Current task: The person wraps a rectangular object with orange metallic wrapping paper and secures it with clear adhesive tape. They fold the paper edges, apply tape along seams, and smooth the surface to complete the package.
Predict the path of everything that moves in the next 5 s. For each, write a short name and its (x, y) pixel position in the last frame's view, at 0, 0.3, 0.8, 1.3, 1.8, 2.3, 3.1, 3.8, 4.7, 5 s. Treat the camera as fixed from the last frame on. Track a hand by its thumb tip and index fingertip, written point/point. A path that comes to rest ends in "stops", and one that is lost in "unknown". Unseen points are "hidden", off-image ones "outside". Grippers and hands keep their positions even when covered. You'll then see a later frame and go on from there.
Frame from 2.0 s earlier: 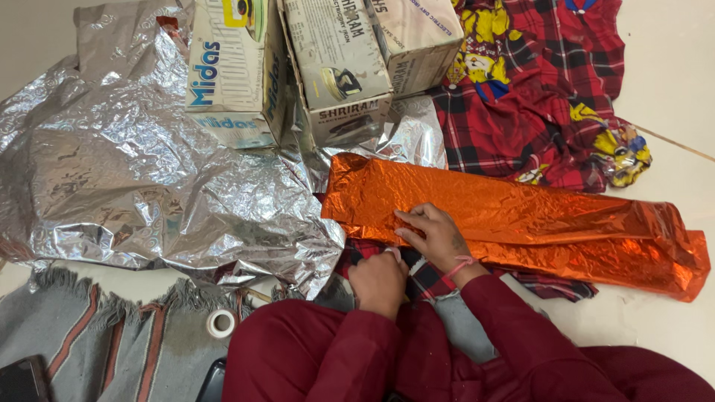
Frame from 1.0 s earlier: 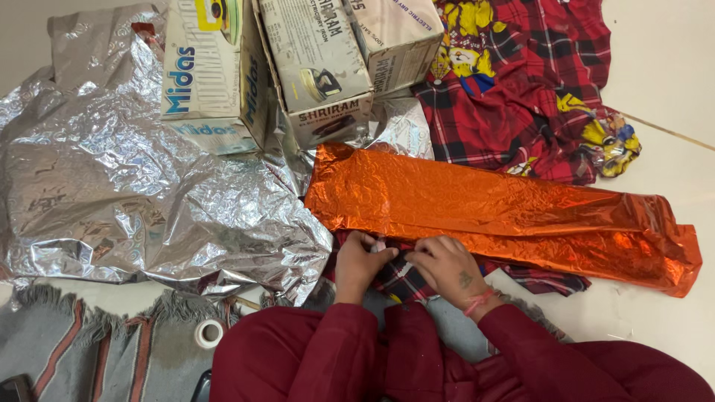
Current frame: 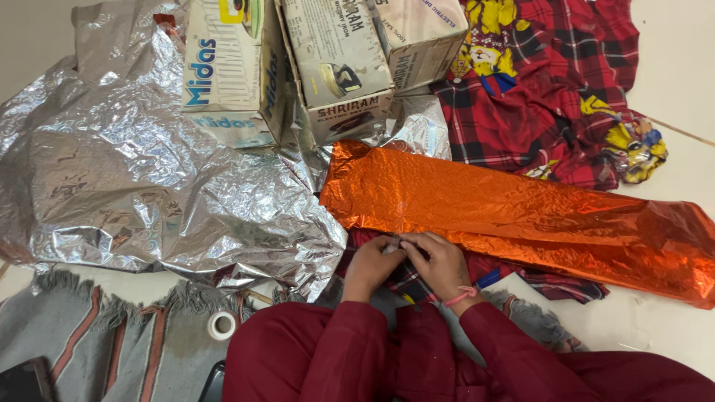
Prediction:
roll of clear tape: (392, 247) (393, 246) hidden hidden hidden (388, 253) (374, 282) (417, 281) (469, 270) (462, 271)
left hand: (403, 249)/(394, 244) (394, 242)/(392, 256) (396, 246)/(394, 251) (387, 250)/(386, 251) (384, 255)/(381, 253) (399, 251)/(398, 249) (373, 259)/(380, 259) (422, 274)/(425, 270) (480, 254)/(473, 259) (469, 260)/(461, 259)
right hand: (405, 245)/(403, 236) (405, 244)/(403, 235) (404, 250)/(402, 239) (407, 258)/(410, 249) (395, 233)/(412, 209) (403, 240)/(409, 212) outside (447, 289)/(434, 273) (482, 234)/(480, 230) (477, 237)/(471, 238)

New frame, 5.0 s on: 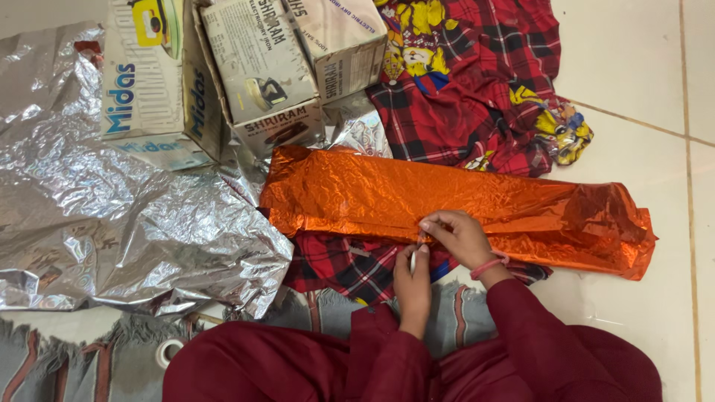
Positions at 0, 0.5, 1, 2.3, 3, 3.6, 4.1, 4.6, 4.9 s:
roll of clear tape: (414, 260) (421, 252) (425, 246) (420, 249) (419, 247) (416, 252) (414, 255) (410, 259) (407, 262)
small razor blade: (360, 251) (360, 251) (360, 251) (355, 244) (442, 228) (425, 243) hidden hidden hidden
left hand: (422, 249)/(416, 249) (425, 241)/(428, 260) (427, 237)/(430, 257) (362, 243)/(357, 243) (432, 245)/(403, 235) (423, 244)/(423, 251) (422, 248)/(426, 247) (412, 252)/(419, 254) (403, 249)/(412, 255)
right hand: (426, 226)/(422, 227) (425, 219)/(424, 219) (425, 214)/(433, 211) (439, 237)/(433, 227) (439, 232)/(436, 225) (429, 244)/(429, 240) (425, 250)/(425, 244) (430, 253)/(430, 245) (435, 256)/(429, 247)

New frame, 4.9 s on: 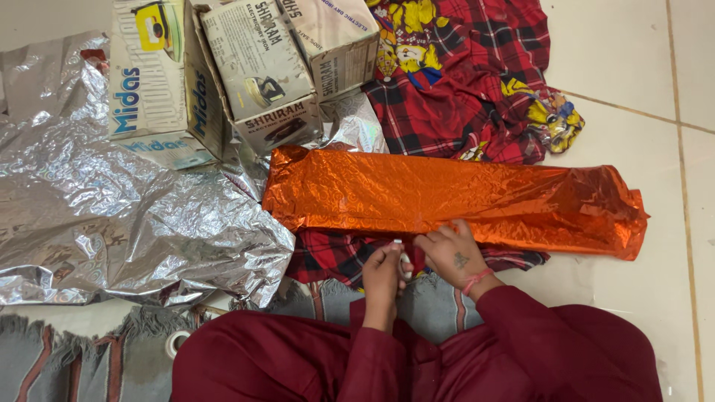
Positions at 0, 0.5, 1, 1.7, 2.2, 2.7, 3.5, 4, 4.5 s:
orange foil-wrapped package: (454, 201) (454, 201) (454, 201) (450, 214) (453, 220) (323, 194) (312, 200) stops
roll of clear tape: (400, 258) (355, 280) (301, 268) (328, 278) (332, 270) (337, 281) (362, 261) (379, 238) (380, 242)
left hand: (395, 246)/(404, 251) (333, 263)/(349, 260) (270, 260)/(286, 254) (314, 261)/(329, 260) (314, 252)/(331, 253) (312, 263)/(332, 263) (353, 248)/(361, 244) (371, 225)/(379, 220) (369, 226)/(378, 221)
right hand: (427, 252)/(421, 243) (424, 250)/(408, 231) (421, 248)/(417, 205) (461, 218)/(456, 178) (457, 225)/(453, 190) (360, 194)/(349, 158) (405, 244)/(395, 218) (401, 211)/(398, 209) (405, 220)/(392, 214)

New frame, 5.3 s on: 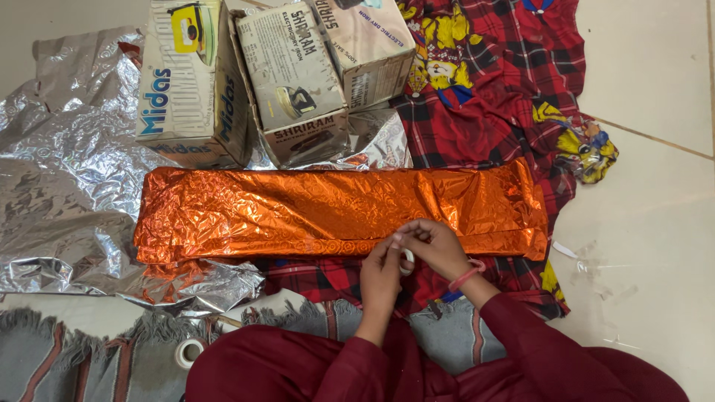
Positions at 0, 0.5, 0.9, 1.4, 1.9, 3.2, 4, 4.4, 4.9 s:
roll of clear tape: (406, 261) (410, 263) (412, 271) (407, 273) (403, 291) (405, 284) (394, 287) (420, 277) (470, 267)
small razor blade: hidden hidden hidden hidden (442, 305) (408, 263) hidden hidden (414, 267)
left hand: (394, 243)/(401, 236) (413, 252)/(409, 253) (415, 260)/(413, 260) (412, 267)/(397, 259) (407, 265)/(410, 264) (406, 268)/(410, 272) (396, 265)/(401, 271) (423, 266)/(425, 259) (475, 261)/(473, 250)
right hand: (402, 239)/(398, 235) (411, 228)/(407, 227) (407, 224)/(408, 223) (403, 237)/(412, 217) (434, 321)/(442, 298) (413, 265)/(409, 259) (416, 260)/(414, 252) (458, 274)/(456, 261) (467, 249)/(460, 245)

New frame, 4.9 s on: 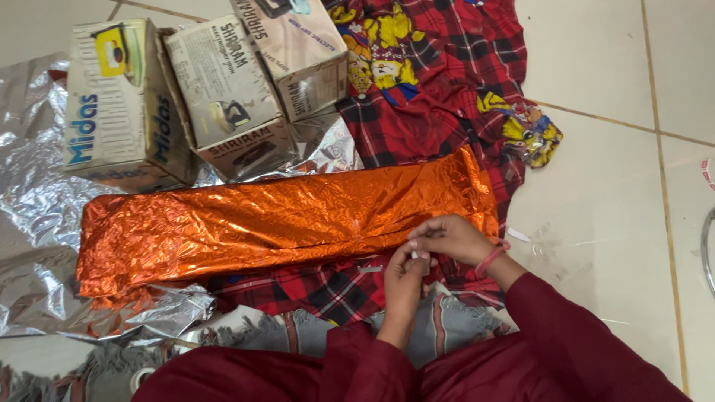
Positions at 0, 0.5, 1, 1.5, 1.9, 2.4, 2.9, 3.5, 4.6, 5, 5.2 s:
roll of clear tape: (421, 261) (412, 257) (418, 245) (407, 230) (414, 239) (429, 255) (435, 256) (438, 266) (441, 271) (443, 276) (443, 279)
small razor blade: (370, 269) (370, 269) (370, 269) (370, 269) (370, 269) (370, 269) (370, 269) (370, 269) hidden hidden (441, 254)
left hand: (425, 255)/(424, 244) (413, 254)/(411, 240) (424, 241)/(421, 226) (403, 226)/(405, 213) (415, 241)/(418, 226) (435, 257)/(432, 240) (438, 252)/(423, 244) (439, 258)/(437, 248) (447, 274)/(442, 263) (441, 277)/(447, 271) (434, 266)/(442, 267)
right hand: (416, 244)/(411, 240) (432, 242)/(437, 205) (462, 172)/(484, 160) (484, 164)/(489, 168) (457, 173)/(464, 158) (434, 242)/(424, 236) (430, 232)/(430, 229) (431, 217)/(433, 212) (376, 273)/(381, 268) (407, 270)/(406, 264) (452, 253)/(448, 246)

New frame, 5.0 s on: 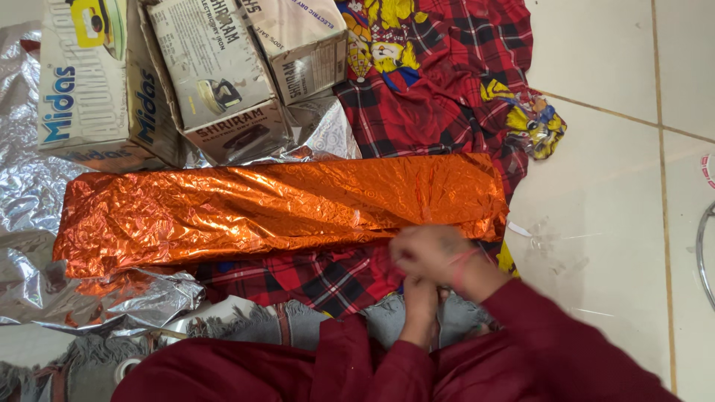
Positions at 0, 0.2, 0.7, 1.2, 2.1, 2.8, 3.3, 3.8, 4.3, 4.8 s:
orange foil-wrapped package: (283, 211) (283, 211) (283, 211) (283, 211) (283, 211) (278, 217) (287, 214) (353, 206) (359, 214) (344, 211)
roll of clear tape: (438, 271) (439, 274) (438, 274) (435, 276) (405, 267) (261, 264) (266, 260) (238, 265) (224, 281) hidden
small razor blade: hidden (437, 248) hidden hidden (431, 266) stops
left hand: (437, 271)/(442, 266) (430, 260)/(438, 261) (436, 262)/(439, 261) (426, 256)/(434, 258) (395, 248)/(404, 247) (256, 263)/(258, 248) (269, 260)/(265, 248) (247, 263)/(231, 253) (243, 272)/(216, 269) (221, 249)/(193, 266)
right hand: (402, 264)/(401, 258) (448, 247)/(444, 240) (437, 254)/(438, 251) (435, 253)/(436, 250) (427, 251)/(447, 250) (475, 226)/(484, 224) (473, 210)/(492, 210) (562, 196)/(565, 198) (578, 202)/(577, 215) (365, 229)/(371, 198)

